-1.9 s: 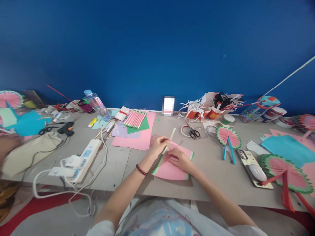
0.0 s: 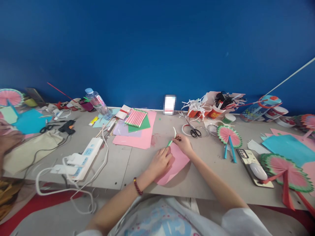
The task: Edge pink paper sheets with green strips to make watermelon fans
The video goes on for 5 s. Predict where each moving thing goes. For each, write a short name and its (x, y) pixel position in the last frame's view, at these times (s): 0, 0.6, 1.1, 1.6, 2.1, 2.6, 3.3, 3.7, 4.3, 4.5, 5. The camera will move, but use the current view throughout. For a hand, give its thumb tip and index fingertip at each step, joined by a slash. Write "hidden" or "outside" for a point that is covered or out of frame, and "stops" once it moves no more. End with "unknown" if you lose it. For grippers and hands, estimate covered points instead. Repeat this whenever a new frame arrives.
pink paper sheet with green edges: (174, 164) (174, 162) (174, 163) (174, 164) (174, 162) (174, 165) (174, 166) (174, 170) (172, 170) (171, 167) (168, 169)
left hand: (168, 160)/(171, 158) (169, 160)/(172, 158) (169, 159)/(171, 157) (171, 158)/(173, 154) (170, 158)/(172, 158) (170, 159)/(173, 154) (171, 159)/(173, 155) (171, 159)/(173, 154) (167, 147)/(169, 145) (166, 143)/(167, 143) (171, 144)/(170, 144)

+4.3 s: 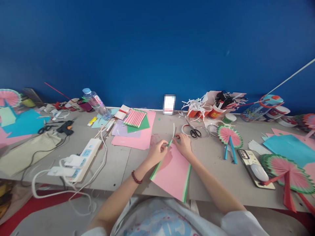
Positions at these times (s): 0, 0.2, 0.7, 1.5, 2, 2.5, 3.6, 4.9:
pink paper sheet with green edges: (171, 171) (170, 168) (168, 171) (165, 174) (165, 174) (165, 174) (163, 173) (162, 173)
light green paper strip: (173, 137) (173, 136) (170, 142) (172, 140) (172, 140) (180, 134) (166, 134) (134, 129)
left hand: (166, 148)/(169, 145) (166, 144)/(166, 143) (170, 145)/(170, 145) (169, 145)/(164, 149) (169, 145)/(163, 149) (166, 142)/(170, 147) (166, 142)/(165, 143) (138, 134)/(139, 128)
right hand: (174, 138)/(175, 137) (174, 138)/(174, 138) (173, 139)/(173, 139) (171, 144)/(170, 144) (170, 144)/(170, 145) (178, 135)/(178, 139) (168, 147)/(167, 147) (168, 148)/(166, 150)

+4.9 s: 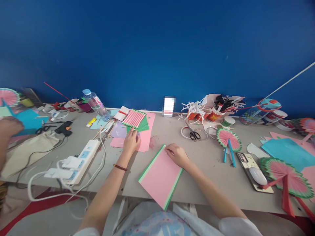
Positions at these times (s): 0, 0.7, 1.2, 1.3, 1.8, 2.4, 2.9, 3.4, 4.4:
light green paper strip: (133, 130) (135, 129) (141, 125) (139, 126) (139, 127) (142, 128) (142, 129) (142, 124) (143, 124)
left hand: (137, 136)/(139, 130) (138, 136)/(139, 130) (141, 134)/(138, 129) (141, 134)/(138, 128) (142, 135)/(138, 128) (143, 136)/(140, 128) (144, 135)/(140, 127) (147, 130)/(139, 124) (165, 152)/(164, 149)
right hand: (167, 150)/(165, 152) (167, 151)/(165, 153) (168, 149)/(164, 149) (168, 149)/(164, 149) (168, 149)/(165, 150) (167, 149)/(164, 150) (167, 149)/(164, 150) (167, 149)/(164, 150) (171, 145)/(169, 143)

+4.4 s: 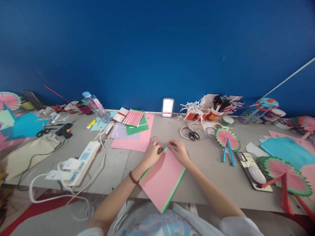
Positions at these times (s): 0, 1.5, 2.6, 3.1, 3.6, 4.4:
right hand: (170, 145)/(168, 144) (168, 147)/(167, 150) (179, 139)/(177, 141) (169, 146)/(167, 146) (169, 149)/(167, 150) (179, 141)/(178, 143)

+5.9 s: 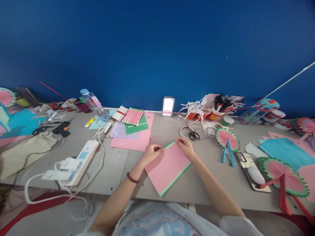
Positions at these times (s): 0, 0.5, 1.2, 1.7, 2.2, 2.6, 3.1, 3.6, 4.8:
pink paper sheet with green edges: (167, 167) (167, 167) (167, 165) (167, 166) (166, 164) (166, 163) (167, 154) (173, 143) (175, 126)
left hand: (165, 149)/(164, 150) (162, 149)/(164, 151) (161, 144)/(159, 148) (164, 148)/(163, 150) (162, 146)/(162, 148) (159, 143)/(160, 146) (152, 136)/(154, 142) (167, 132)/(169, 125) (157, 125)/(161, 128)
right hand: (176, 140)/(176, 142) (176, 140)/(176, 143) (176, 140)/(176, 142) (175, 140)/(176, 143) (176, 140)/(176, 142) (177, 139)/(176, 141) (182, 136)/(182, 137) (190, 118)/(190, 118) (191, 126)/(190, 125)

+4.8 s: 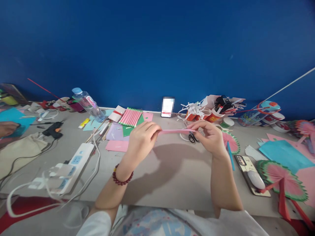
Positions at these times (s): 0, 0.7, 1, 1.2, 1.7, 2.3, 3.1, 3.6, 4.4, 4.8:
pink paper sheet with green edges: (176, 131) (177, 145) (183, 143) (177, 151) (156, 145) (154, 141) (153, 140) (152, 139) stops
black-handled scissors: (192, 137) (192, 137) (192, 136) (192, 135) (191, 134) (182, 145) (174, 152) stops
left hand: (156, 129)/(161, 132) (172, 136)/(169, 126) (172, 136)/(173, 132) (171, 136)/(168, 137) (149, 137)/(148, 136) (145, 135)/(144, 134) (140, 133)/(139, 132) stops
right hand: (193, 131)/(192, 130) (197, 129)/(197, 130) (198, 130)/(198, 129) (195, 123)/(193, 123) (192, 137)/(193, 136) (180, 147)/(182, 146) (172, 156)/(173, 154) stops

